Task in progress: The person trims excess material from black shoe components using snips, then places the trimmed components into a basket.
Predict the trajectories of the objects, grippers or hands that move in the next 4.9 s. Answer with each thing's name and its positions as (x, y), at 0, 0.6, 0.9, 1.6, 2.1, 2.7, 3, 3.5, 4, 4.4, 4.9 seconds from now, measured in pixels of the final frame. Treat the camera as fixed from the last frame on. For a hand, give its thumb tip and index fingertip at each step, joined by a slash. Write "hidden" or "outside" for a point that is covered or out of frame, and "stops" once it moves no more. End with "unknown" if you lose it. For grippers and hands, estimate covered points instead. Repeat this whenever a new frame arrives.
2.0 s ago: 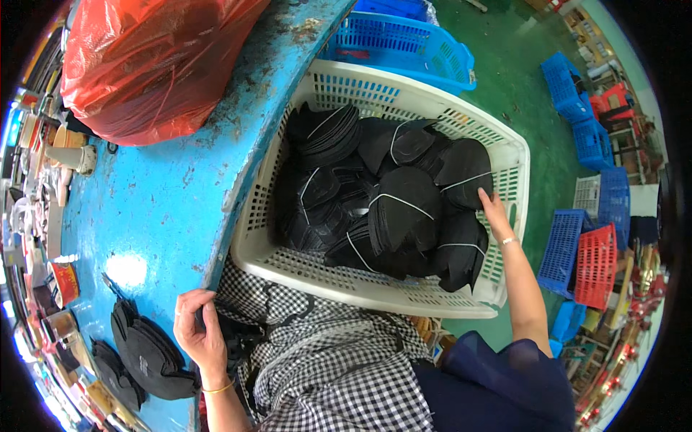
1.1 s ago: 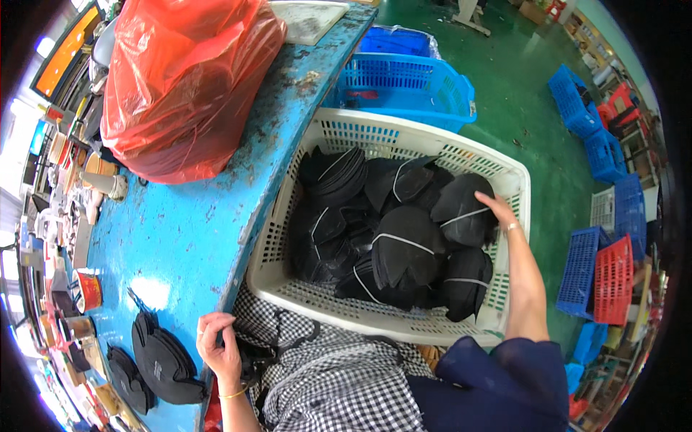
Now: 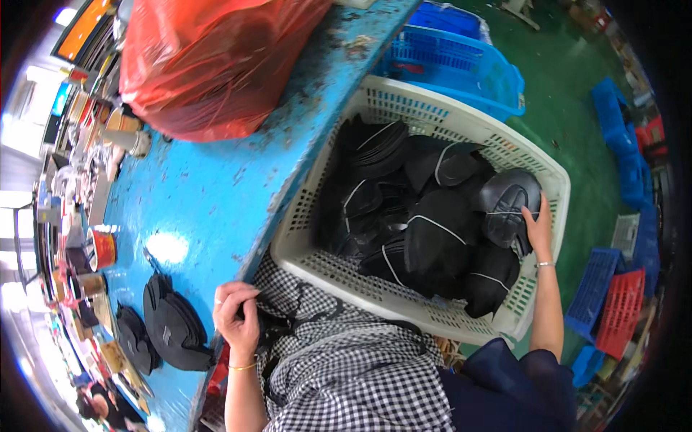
blue-handled thread snips: (151, 261) (151, 261) (151, 261) (151, 261) (151, 261) (155, 233) (240, 348) (269, 358) (293, 365) (301, 339) (260, 364)
long black fabric strip: hidden hidden hidden hidden hidden hidden hidden (272, 377) (257, 395) (244, 413) (264, 384)
left hand: (249, 296)/(254, 295) (266, 300)/(270, 296) (272, 304)/(271, 300) (278, 316)/(276, 309) (197, 395)/(188, 394) (255, 384)/(248, 376) (272, 343)/(258, 330) (274, 384)/(270, 379) (236, 417)/(239, 417) outside (283, 408)/(280, 406)
right hand: (525, 208)/(541, 190) (338, 228)/(331, 216) (344, 219)/(342, 195) (303, 257)/(297, 248) (164, 269)/(174, 269) (135, 214)/(145, 213) (244, 352)/(244, 347) (268, 375)/(268, 369) (281, 378)/(291, 370) (289, 350)/(296, 344) (269, 364)/(264, 367)

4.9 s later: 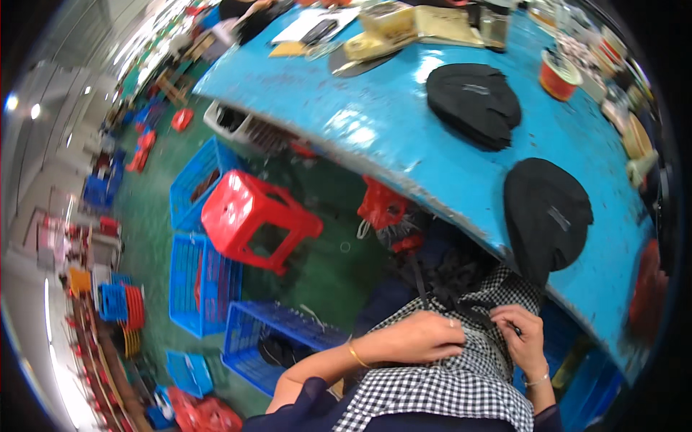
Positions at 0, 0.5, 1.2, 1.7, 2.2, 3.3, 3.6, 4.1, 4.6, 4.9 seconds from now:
blue-handled thread snips: (514, 327) (447, 315) (492, 281) (614, 244) (568, 306) (589, 264) (592, 239) (556, 269) (602, 214) (576, 178)
long black fabric strip: (476, 319) (414, 305) (449, 292) (434, 267) (431, 287) (534, 287) (531, 279) (533, 237) (521, 208) (481, 166)
stack of black shoe uppers: (547, 216) (547, 216) (547, 216) (547, 216) (547, 216) (547, 216) (547, 216) (547, 216) (547, 216) (534, 226)
black shoe upper: (549, 216) (549, 216) (549, 216) (549, 216) (549, 216) (549, 216) (549, 216) (549, 216) (549, 216) (535, 226)
left hand: (460, 353)/(455, 343) (348, 261)/(326, 228) (420, 316)/(426, 320) (338, 273)/(344, 273) (288, 224)/(303, 217) (474, 372)/(494, 360) (453, 320)/(499, 322) (504, 262)/(541, 244) (517, 204)/(522, 221) (473, 139)/(464, 137)
right hand: (499, 325)/(497, 320) (435, 316)/(441, 326) (476, 283)/(479, 286) (641, 234)/(629, 251) (561, 307)/(561, 306) (562, 263)/(554, 240) (569, 246)/(569, 228) (520, 263)/(540, 262) (574, 213)/(575, 212) (564, 194)/(575, 189)

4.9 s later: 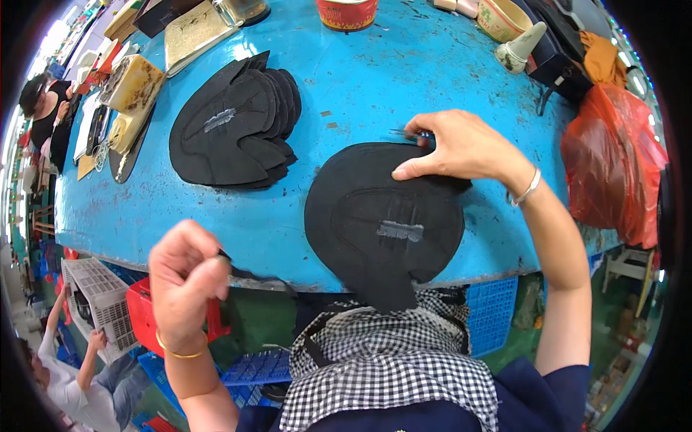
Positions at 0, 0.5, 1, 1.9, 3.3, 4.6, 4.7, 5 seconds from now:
blue-handled thread snips: (414, 136) (444, 176) (512, 175) (448, 264) (403, 288) (456, 261) (451, 258) (460, 228)
long black fabric strip: (247, 274) (232, 241) (425, 248) (422, 241) (326, 227) (421, 225) (421, 225) (419, 219)
stack of black shoe uppers: (385, 219) (390, 234) (431, 236) stops
black shoe upper: (385, 221) (388, 237) (436, 235) (438, 236) (429, 233) (533, 189) stops
left hand: (218, 253)/(208, 258) (220, 195)/(209, 191) (426, 263)/(424, 254) (419, 244)/(415, 230) (390, 157)/(390, 150) (419, 235)/(418, 222) (419, 234)/(418, 221) (414, 229)/(413, 218)
right hand: (403, 173)/(422, 139) (429, 219)/(438, 193) (503, 190)/(501, 181) (466, 260)/(470, 257) (430, 278)/(432, 258) (469, 258)/(476, 250) (467, 252)/(472, 246) (459, 244)/(468, 223)

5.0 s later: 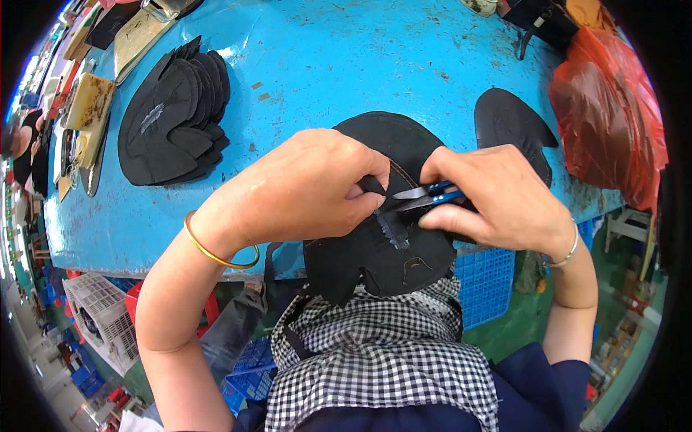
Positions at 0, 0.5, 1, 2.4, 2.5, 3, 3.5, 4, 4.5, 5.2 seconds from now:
blue-handled thread snips: (426, 195) (388, 257) (574, 147) (428, 246) (420, 231) (415, 199) (366, 259) (585, 168) (422, 240) (421, 196)
long black fabric strip: (373, 188) (279, 214) (323, 175) (383, 193) (385, 193) (381, 185) (264, 212) (392, 222) (395, 219) (378, 190)
black shoe upper: (384, 211) (380, 206) (521, 134) (515, 145) (515, 145) (515, 145) (515, 145) hidden hidden hidden
black shoe upper: hidden hidden (392, 219) (394, 209) (394, 210) (388, 212) (386, 208) (511, 154) stops
left hand: (368, 200)/(367, 187) (363, 155)/(361, 148) (378, 200)/(374, 187) (377, 201)/(377, 187) (376, 196)/(378, 184) (372, 188)/(377, 181) (364, 130)/(368, 122) (390, 237)/(390, 227) (390, 216)/(389, 202) (375, 200)/(375, 188)
right hand: (426, 215)/(436, 189) (417, 248)/(411, 221) (561, 149)/(547, 134) (448, 243)/(449, 236) (446, 230)/(446, 223) (418, 212)/(436, 189) (402, 243)/(398, 217) (578, 174)/(572, 159) (449, 237)/(453, 229) (422, 211)/(441, 185)

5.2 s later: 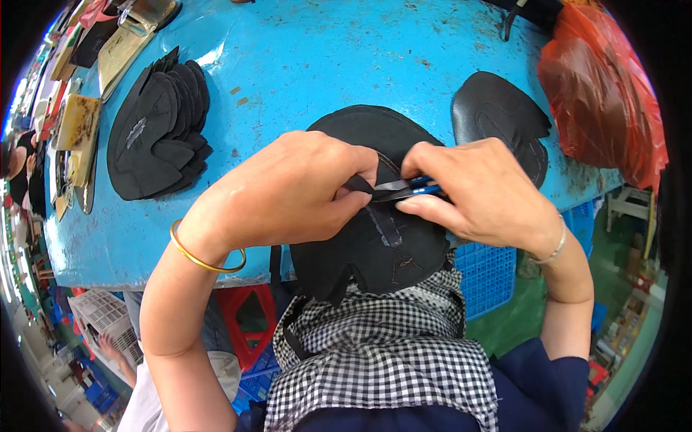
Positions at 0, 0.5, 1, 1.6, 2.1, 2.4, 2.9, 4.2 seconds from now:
blue-handled thread snips: (407, 189) (355, 257) (571, 138) (424, 231) (399, 211) (404, 198) (346, 256) (404, 232)
long black fabric strip: (361, 187) (291, 148) (341, 192) (379, 213) (369, 189) (363, 190) (252, 208) (364, 190)
black shoe upper: (376, 205) (379, 201) (520, 132) (500, 134) (500, 134) (500, 134) (500, 134) hidden
black shoe upper: hidden hidden (384, 209) (383, 204) (380, 204) (377, 207) (372, 200) (499, 136)
left hand: (358, 197)/(358, 185) (343, 152)/(343, 142) (372, 211)/(369, 205) (372, 217)/(370, 203) (360, 192)/(359, 179) (351, 193)/(355, 184) (328, 114)/(331, 101) (370, 202)/(361, 186)
right hand: (408, 204)/(427, 177) (381, 251)/(388, 231) (563, 151)/(553, 132) (444, 230)/(448, 223) (422, 218)/(425, 207) (403, 216)/(424, 190) (380, 251)/(375, 220) (428, 224)/(435, 219)

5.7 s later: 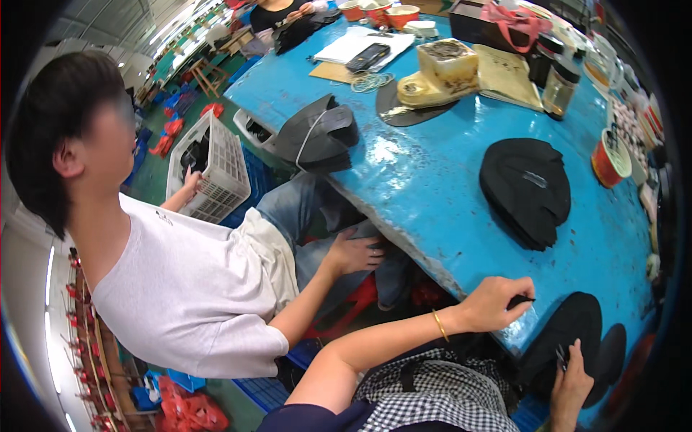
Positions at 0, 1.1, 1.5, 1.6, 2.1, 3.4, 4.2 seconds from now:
blue-handled thread snips: (561, 357) (562, 353) (600, 363) (619, 381) hidden (567, 367) (553, 374)
long black fabric strip: (519, 301) (521, 308) (512, 301) (505, 295) (524, 307) (566, 333) (574, 304)
black shoe upper: (564, 340) (567, 342) (572, 345) (614, 354) (604, 365) stops
left hand: (528, 303)/(526, 294) (528, 313)/(527, 306) (522, 305)/(523, 299) (517, 299)/(518, 296) (556, 290)/(557, 284) (563, 338)/(566, 330) (579, 320)/(580, 316)
right hand: (565, 370)/(573, 348) (565, 365)/(579, 339) (596, 362)/(600, 352) (617, 371)/(618, 365) unknown

